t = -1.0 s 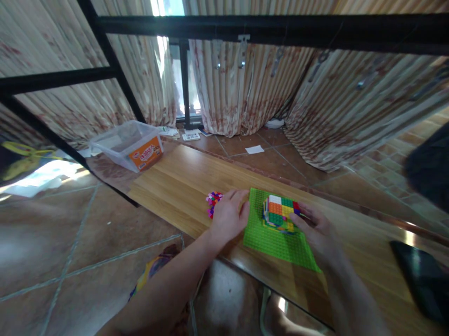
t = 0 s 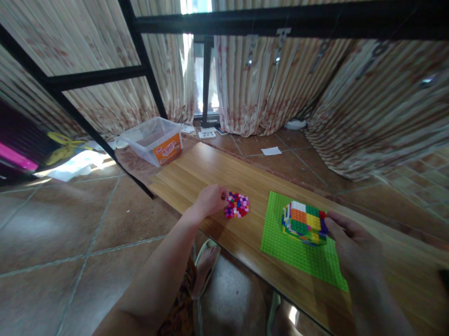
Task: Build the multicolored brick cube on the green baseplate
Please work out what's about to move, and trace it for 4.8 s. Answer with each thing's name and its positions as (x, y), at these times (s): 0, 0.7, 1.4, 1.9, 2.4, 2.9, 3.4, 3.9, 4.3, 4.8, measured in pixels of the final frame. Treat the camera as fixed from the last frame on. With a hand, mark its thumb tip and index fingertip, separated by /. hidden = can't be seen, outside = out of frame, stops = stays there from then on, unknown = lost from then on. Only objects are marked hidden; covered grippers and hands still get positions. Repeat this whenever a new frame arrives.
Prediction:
small magenta brick: hidden hidden hidden (329, 232) (310, 226) stops
left hand: (226, 202)/(228, 202) (245, 192)/(244, 196) (333, 227)/(321, 223) (297, 212)/(299, 215) (295, 215)/(296, 214) (295, 216)/(296, 215) (294, 215)/(295, 213) (232, 205)/(233, 206) (233, 210)/(231, 212) (234, 204)/(232, 206)
right hand: (325, 219)/(325, 214) (338, 216)/(336, 212) (319, 235)/(313, 229) (334, 233)/(330, 230) (316, 227)/(314, 225) (314, 229)/(317, 226) (317, 229)/(321, 225) (335, 226)/(338, 223) (329, 225)/(332, 222) (336, 225)/(337, 222)

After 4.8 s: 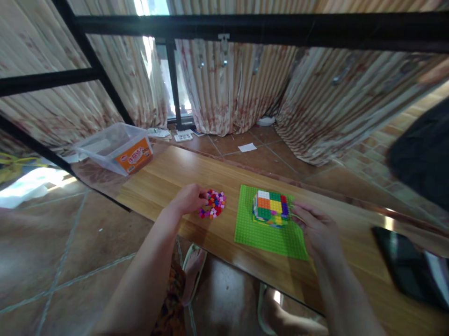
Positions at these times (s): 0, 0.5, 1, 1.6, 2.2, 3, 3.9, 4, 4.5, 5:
small magenta brick: hidden hidden hidden hidden hidden (264, 204) (302, 202) (304, 202) (309, 205) (311, 205)
left hand: (207, 203)/(206, 206) (207, 200)/(205, 205) (210, 201)/(207, 206) (208, 204)/(209, 206) (212, 201)/(212, 202) (266, 208)/(267, 202) (270, 210)/(273, 214) (274, 210)/(275, 212) (282, 214)/(281, 219) (280, 214)/(282, 215)
right hand: (293, 207)/(295, 205) (286, 211)/(287, 207) (293, 211)/(293, 207) (297, 208)/(295, 206) (294, 208)/(293, 206) (262, 209)/(259, 204) (302, 203)/(304, 199) (302, 204)/(304, 201) (310, 206)/(309, 204) (307, 208)/(304, 203)

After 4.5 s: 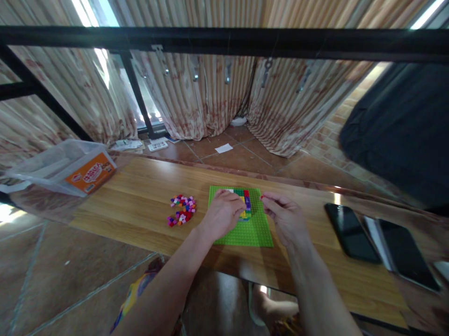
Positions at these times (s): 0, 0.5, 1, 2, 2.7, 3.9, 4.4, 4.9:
small magenta brick: (262, 197) (264, 197) (247, 206) (240, 209) hidden (242, 210) stops
left hand: (244, 209)/(245, 214) (243, 210)/(245, 211) (235, 209)/(241, 206) (235, 209)/(241, 210) (237, 214)/(243, 213) (161, 206)/(169, 204) (163, 224)/(174, 222) (175, 216)/(177, 218)
right hand: (263, 198)/(264, 196) (262, 200)/(261, 196) (250, 208)/(246, 209) (244, 210)/(244, 213) (246, 210)/(244, 212) (199, 222)/(198, 223) (193, 220)/(190, 216) (186, 216)/(186, 213)

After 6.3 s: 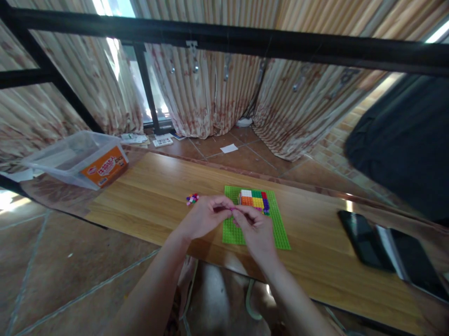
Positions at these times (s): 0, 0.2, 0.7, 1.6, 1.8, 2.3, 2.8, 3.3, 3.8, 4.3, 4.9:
small magenta brick: (232, 210) (245, 210) (277, 209) (255, 210) stops
left hand: (233, 212)/(236, 214) (246, 214)/(246, 219) (252, 208)/(255, 205) (244, 208)/(246, 200) (244, 208)/(246, 200) (244, 209)/(246, 200) (244, 209)/(245, 201) (244, 210)/(246, 202) (209, 190)/(213, 188) (185, 186)/(188, 182) (180, 188)/(185, 183)
right hand: (234, 212)/(230, 210) (244, 213)/(241, 211) (273, 212)/(270, 206) (259, 212)/(253, 211) (259, 212)/(255, 210) (256, 209)/(259, 206) (255, 208)/(260, 207) (254, 207)/(259, 206) (269, 202)/(268, 205) (200, 227)/(194, 224) (192, 223)/(191, 223)

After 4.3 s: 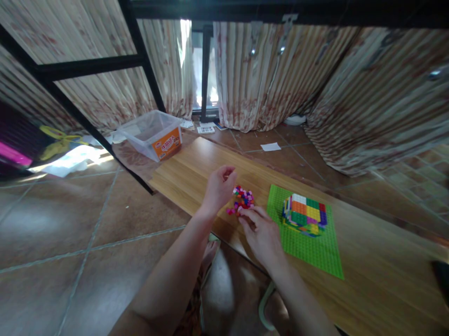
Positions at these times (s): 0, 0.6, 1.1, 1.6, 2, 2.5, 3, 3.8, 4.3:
small magenta brick: hidden (229, 211) (252, 205) (322, 213) (312, 219) (308, 219) stops
left hand: (235, 174)/(238, 171) (230, 175)/(234, 171) (234, 175)/(237, 173) (246, 180)/(250, 179) (262, 189)/(265, 187) (262, 188)/(265, 187) (261, 188)/(264, 187) (237, 175)/(241, 174) (235, 175)/(239, 175)
right hand: (242, 217)/(236, 213) (233, 212)/(230, 211) (257, 205)/(252, 202) (326, 215)/(321, 212) (321, 222)/(315, 221) (314, 220)/(309, 221) (312, 219)/(309, 222) (261, 216)/(254, 214) (243, 212)/(240, 210)

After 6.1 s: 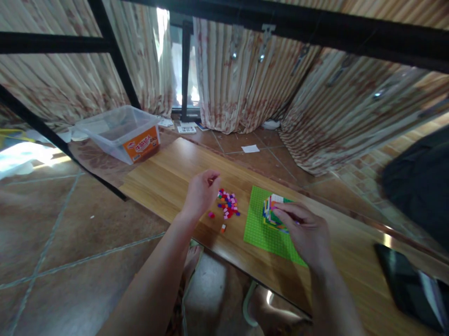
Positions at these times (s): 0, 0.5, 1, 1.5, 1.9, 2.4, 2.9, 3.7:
small magenta brick: (273, 211) (291, 221) (290, 220) (290, 220) (288, 219) (288, 220) (288, 221) hidden
small magenta brick: (211, 215) (211, 215) (211, 215) (211, 215) (211, 215) (211, 215) (210, 216) (248, 212)
left hand: (219, 179)/(223, 178) (230, 184)/(234, 184) (232, 184)/(235, 185) (231, 185)/(235, 186) (233, 186)/(236, 186) (220, 179)/(224, 177) (213, 178)/(217, 176) (219, 179)/(223, 178)
right hand: (276, 210)/(274, 209) (295, 223)/(293, 222) (291, 220)/(291, 221) (295, 222)/(291, 223) (294, 220)/(288, 224) (281, 214)/(276, 213) (212, 219)/(208, 215) (249, 210)/(245, 208)

